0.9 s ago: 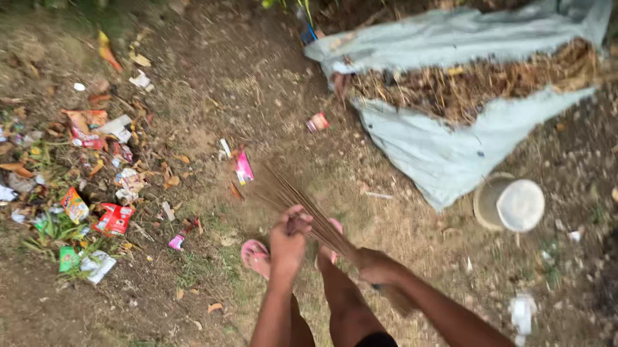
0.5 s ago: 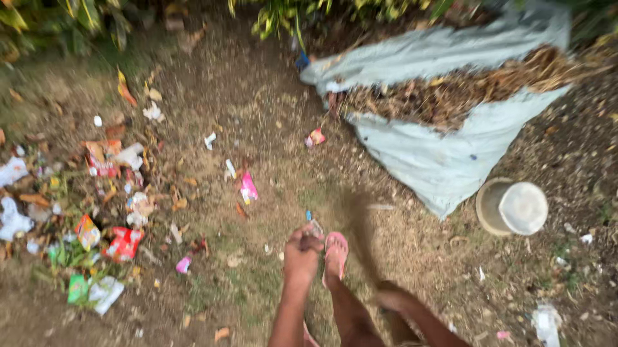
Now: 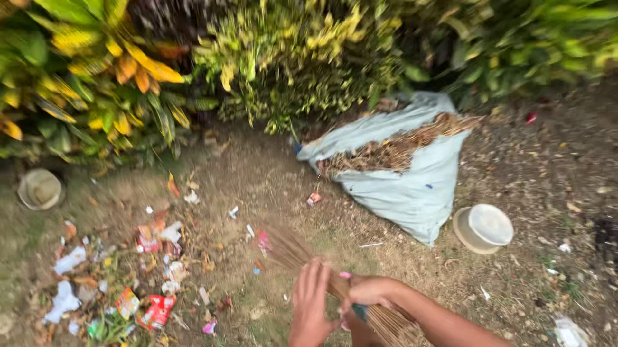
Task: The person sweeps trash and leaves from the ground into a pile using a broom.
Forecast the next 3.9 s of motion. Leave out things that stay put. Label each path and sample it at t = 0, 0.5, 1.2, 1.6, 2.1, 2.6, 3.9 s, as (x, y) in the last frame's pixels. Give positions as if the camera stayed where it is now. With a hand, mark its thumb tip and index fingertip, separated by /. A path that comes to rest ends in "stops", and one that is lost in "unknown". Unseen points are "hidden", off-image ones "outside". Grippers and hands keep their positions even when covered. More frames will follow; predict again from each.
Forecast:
stick broom: (338, 286) (401, 305) outside outside (455, 271) (272, 182) (189, 151)
left hand: (333, 318)/(319, 258) (390, 320)/(404, 286) outside outside (468, 272)/(465, 255) (288, 180)/(279, 170) (157, 155)/(155, 154)
right hand: (339, 307)/(338, 288) (561, 296)/(480, 255) outside outside (491, 257)/(459, 233) (257, 202)/(263, 169) (173, 135)/(177, 128)

